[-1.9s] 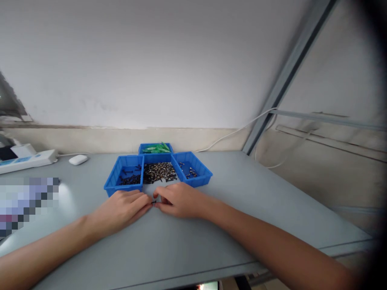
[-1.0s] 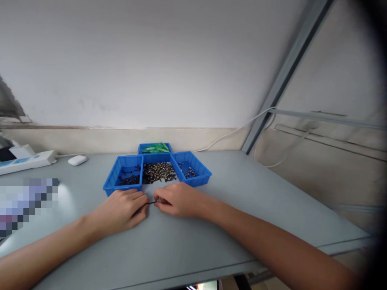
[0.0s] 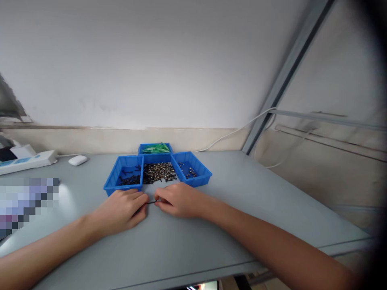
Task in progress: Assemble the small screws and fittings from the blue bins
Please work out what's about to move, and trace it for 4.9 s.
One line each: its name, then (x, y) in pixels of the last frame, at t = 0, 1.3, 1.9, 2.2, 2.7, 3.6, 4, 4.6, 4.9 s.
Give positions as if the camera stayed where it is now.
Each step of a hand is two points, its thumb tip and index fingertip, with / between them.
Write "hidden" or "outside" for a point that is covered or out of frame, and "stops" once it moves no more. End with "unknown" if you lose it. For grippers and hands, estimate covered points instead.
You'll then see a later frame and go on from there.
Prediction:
left hand: (146, 204)/(143, 210) (146, 206)/(146, 210) (148, 207)/(153, 206) (148, 207)/(153, 206) (149, 207)/(154, 206) (148, 205)/(145, 209) (149, 207)/(146, 212) (148, 205)/(145, 209) (149, 205)/(147, 208)
right hand: (158, 205)/(160, 203) (158, 205)/(160, 203) (158, 206)/(161, 204) (158, 206)/(161, 205) (158, 207)/(161, 205) (159, 205)/(159, 202) (152, 213)/(153, 209) (156, 206)/(154, 205) (158, 206)/(154, 206)

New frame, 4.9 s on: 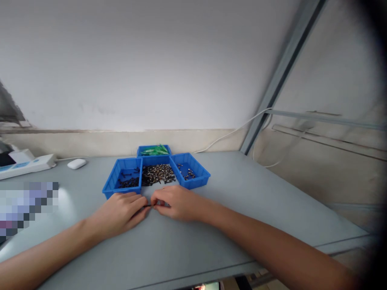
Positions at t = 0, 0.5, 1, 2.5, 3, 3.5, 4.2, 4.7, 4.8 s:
right hand: (157, 208)/(153, 209) (155, 205)/(156, 205) (155, 205)/(158, 206) (153, 221)/(158, 211) (154, 210)/(158, 209) stops

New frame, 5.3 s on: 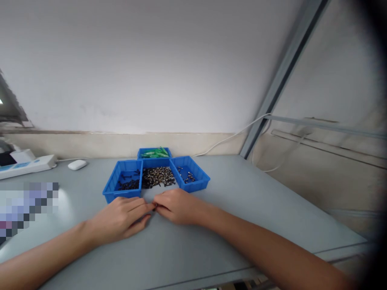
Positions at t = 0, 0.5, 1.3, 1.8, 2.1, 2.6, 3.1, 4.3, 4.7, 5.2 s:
left hand: (149, 216)/(155, 210) (148, 216)/(158, 207) (148, 209)/(144, 213) (147, 209)/(145, 213) (148, 209)/(148, 208) (148, 213)/(155, 206) (148, 212)/(150, 211) (148, 214)/(149, 211) (147, 214)/(147, 213) (147, 213)/(142, 219)

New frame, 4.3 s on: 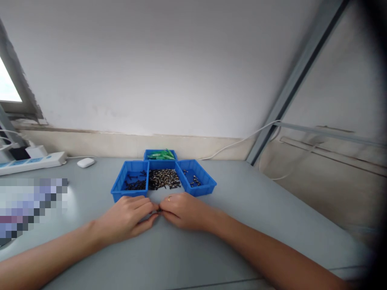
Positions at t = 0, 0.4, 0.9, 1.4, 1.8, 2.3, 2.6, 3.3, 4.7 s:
small black screw with fitting: hidden hidden hidden hidden hidden (167, 199) (168, 200) (159, 209) (159, 213)
left hand: (155, 216)/(156, 214) (154, 216)/(154, 215) (154, 215)/(149, 221) (156, 215)/(157, 216) (153, 208)/(155, 209) (137, 179)/(136, 180) (148, 202)/(150, 203) (149, 214)/(151, 218) (151, 215)/(149, 218)
right hand: (162, 214)/(167, 217) (162, 215)/(167, 217) (162, 215)/(167, 217) (162, 215)/(165, 219) (161, 212)/(163, 215) (169, 201)/(167, 201) (173, 199)/(168, 203) (162, 210)/(162, 210) (164, 216)/(164, 215)

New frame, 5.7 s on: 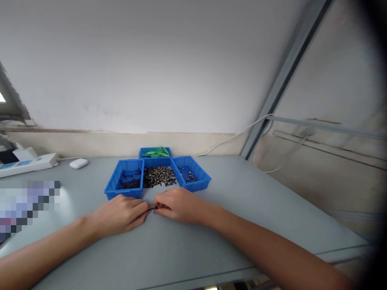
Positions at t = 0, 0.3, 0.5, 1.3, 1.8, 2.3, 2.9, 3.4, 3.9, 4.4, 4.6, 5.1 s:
left hand: (147, 213)/(145, 215) (148, 211)/(144, 214) (147, 207)/(142, 213) (146, 208)/(142, 212) (146, 209)/(146, 212) (148, 212)/(154, 213) (150, 215)/(150, 216) (148, 213)/(144, 218) (150, 214)/(146, 218) (151, 215)/(149, 218) (150, 215)/(149, 220) (150, 212)/(146, 218)
right hand: (157, 211)/(158, 210) (156, 214)/(157, 208) (157, 212)/(158, 205) (158, 209)/(160, 206) (158, 210)/(162, 209) (158, 211)/(162, 210) (159, 212)/(163, 211) (157, 212)/(158, 208) (158, 220)/(154, 218) (156, 220)/(152, 219) (155, 219)/(151, 217) (156, 214)/(153, 210)

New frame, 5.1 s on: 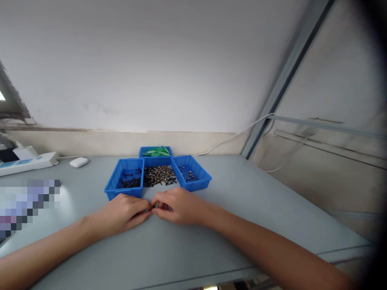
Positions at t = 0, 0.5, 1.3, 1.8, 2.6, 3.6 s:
left hand: (151, 212)/(146, 218) (149, 212)/(151, 212) (148, 213)/(152, 215) (149, 210)/(146, 213) (149, 209)/(147, 211) (151, 215)/(153, 214)
right hand: (156, 213)/(153, 210) (157, 211)/(159, 212) (158, 209)/(161, 212) (156, 214)/(162, 212) (158, 209)/(161, 209) (158, 213)/(160, 213)

